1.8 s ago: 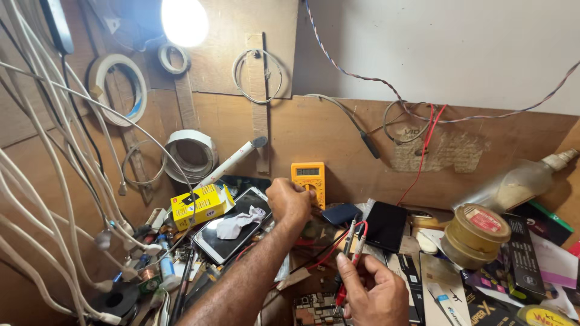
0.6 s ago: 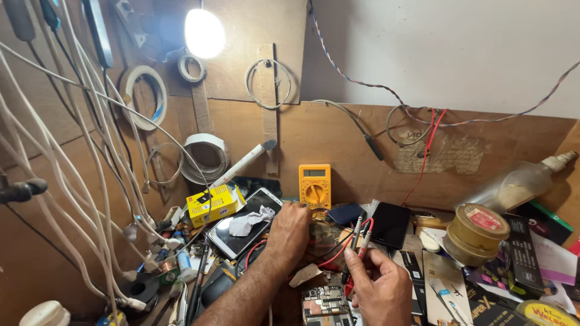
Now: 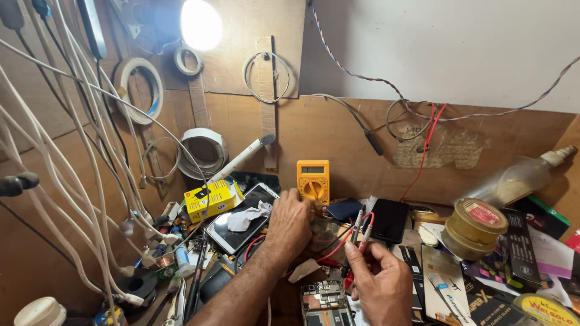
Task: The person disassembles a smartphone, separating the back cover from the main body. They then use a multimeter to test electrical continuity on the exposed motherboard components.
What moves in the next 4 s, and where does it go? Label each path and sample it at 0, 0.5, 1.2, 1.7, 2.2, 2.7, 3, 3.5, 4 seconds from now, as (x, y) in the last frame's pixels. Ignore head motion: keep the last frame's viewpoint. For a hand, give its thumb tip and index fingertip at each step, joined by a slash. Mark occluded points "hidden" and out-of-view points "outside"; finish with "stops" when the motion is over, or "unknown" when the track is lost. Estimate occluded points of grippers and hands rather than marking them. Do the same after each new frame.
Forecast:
red multimeter probe: (362, 249) (347, 255) (365, 263) (363, 274) (359, 281) (376, 271) (372, 261) (285, 281) (286, 288)
black multimeter probe: (353, 240) (335, 245) (280, 257) (275, 274) (278, 274) (278, 274) (274, 269) (269, 268) (276, 272)
left hand: (310, 216)/(311, 206) (337, 287)/(342, 275) (295, 281)/(293, 272) (298, 284)/(290, 270) (298, 287)/(287, 273) (300, 285)/(289, 276) (297, 282)/(289, 273) (282, 259)/(295, 277) (288, 266)/(298, 280)
right hand: (347, 243)/(346, 252) (337, 261)/(331, 262) (348, 274)/(346, 264) (337, 289)/(340, 285) (336, 293)/(338, 295) (355, 275)/(354, 270) (358, 264)/(349, 265) (333, 276)/(331, 279) (339, 291)/(339, 298)

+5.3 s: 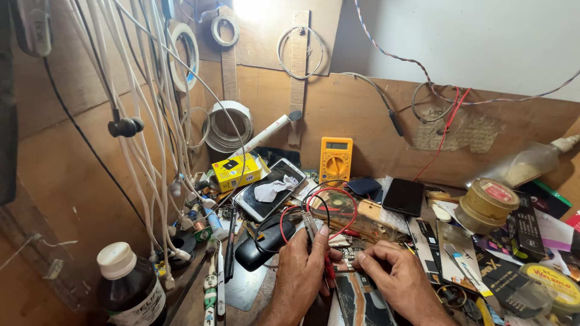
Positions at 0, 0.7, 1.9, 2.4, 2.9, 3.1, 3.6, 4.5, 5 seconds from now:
red multimeter probe: (321, 250) (321, 249) (322, 249) (321, 248) (322, 249) (320, 249) (319, 249) (337, 231) (384, 238)
left hand: (324, 229)/(329, 243) (326, 229)/(331, 245) (326, 228)/(330, 246) (324, 228)/(328, 243) (324, 228)/(328, 242) (324, 229)/(328, 243) (323, 230)/(327, 243) (333, 236)/(336, 228) (330, 239)/(328, 234)
right hand: (360, 257)/(363, 263) (356, 251)/(360, 260) (359, 251)/(363, 260) (370, 254)/(365, 240) (372, 273)/(364, 262) (373, 283)/(360, 273) (367, 284)/(358, 275) (343, 255)/(342, 251) (370, 248)/(368, 245)

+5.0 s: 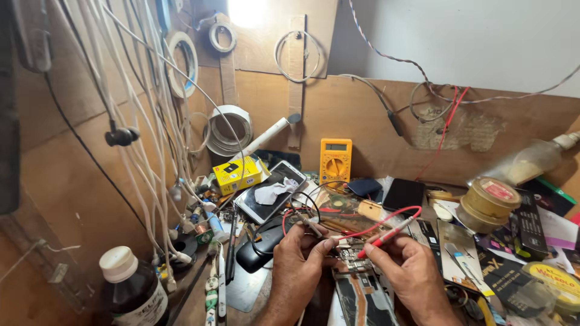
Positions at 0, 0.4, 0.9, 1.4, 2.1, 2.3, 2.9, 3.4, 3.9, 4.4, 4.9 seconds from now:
red multimeter probe: (384, 238) (381, 241) (382, 243) (382, 243) (380, 244) (381, 244) (383, 242) (383, 243) (382, 243) (330, 231) (331, 244)
black multimeter probe: (316, 229) (318, 232) (319, 234) (319, 233) (317, 233) (318, 233) (318, 232) (318, 234) (318, 234) (348, 219) (356, 221)
left hand: (329, 241)/(327, 235) (331, 242)/(328, 237) (330, 242)/(327, 237) (331, 240)/(328, 235) (329, 241)/(326, 237) (330, 241)/(326, 236) (330, 242)/(326, 237) (329, 241)/(326, 236) (330, 241)/(327, 236) (340, 241)/(337, 233) (350, 251)/(353, 236)
right hand: (370, 249)/(368, 246) (367, 251)/(366, 251) (367, 252)/(366, 251) (368, 254)/(367, 253) (366, 255)/(365, 254) (366, 255)/(365, 253) (368, 254)/(368, 252) (368, 254)/(366, 251) (366, 253)/(365, 251) (359, 243)/(352, 232) (354, 241)/(352, 237)

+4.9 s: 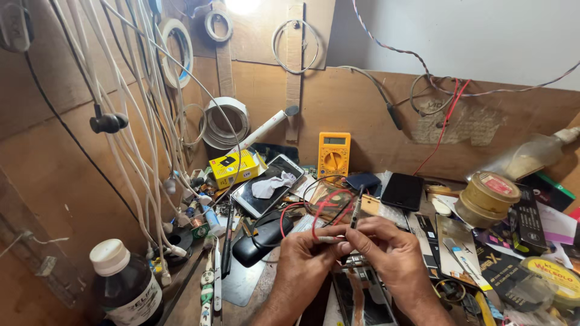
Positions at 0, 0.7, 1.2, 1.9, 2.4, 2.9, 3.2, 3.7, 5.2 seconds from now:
red multimeter probe: (330, 239) (318, 233) (315, 231) (317, 232) (316, 231) (317, 232) (317, 231) (317, 231) (320, 227)
black multimeter probe: (355, 216) (387, 226) (383, 233) (383, 234) (388, 235) (388, 235) (388, 236) (388, 237) (386, 231)
left hand: (349, 246)/(352, 231) (326, 235)/(324, 229) (323, 234)/(323, 228) (325, 235)/(324, 228) (326, 233)/(323, 229) (326, 233)/(323, 229) (326, 234)/(323, 229) (327, 234)/(323, 229) (329, 231)/(326, 225)
right hand: (354, 236)/(351, 232) (371, 238)/(368, 229) (362, 248)/(360, 242) (360, 249)/(358, 244) (365, 250)/(362, 250) (365, 249)/(363, 247) (365, 250)/(364, 248) (365, 251)/(363, 248) (365, 246)/(363, 244)

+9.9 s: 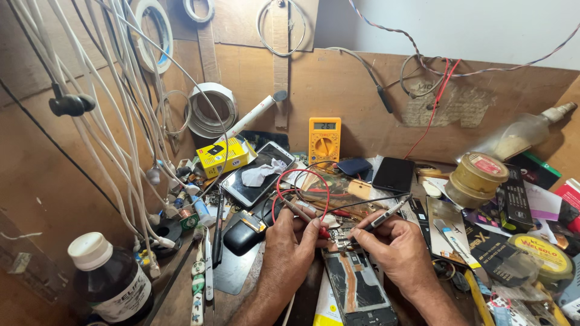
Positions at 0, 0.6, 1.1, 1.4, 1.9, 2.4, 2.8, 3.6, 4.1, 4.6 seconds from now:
red multimeter probe: (307, 219) (307, 218) (311, 216) (316, 228) (276, 179) (289, 208) stops
black multimeter probe: (379, 220) (378, 221) (360, 193) (319, 213) (282, 181) stops
left hand: (316, 221)/(314, 218) (317, 222)/(314, 217) (322, 220)/(318, 214) (333, 221)/(329, 224) (301, 188)/(281, 181) (303, 224)/(301, 234) (328, 262)/(318, 239) (323, 254)/(318, 230) stops
right hand: (357, 235)/(356, 234) (355, 237)/(354, 234) (363, 222)/(358, 210) (346, 234)/(337, 224) (363, 219)/(357, 217) (359, 225)/(355, 225) (367, 221)/(363, 226) (353, 234)/(360, 240) stops

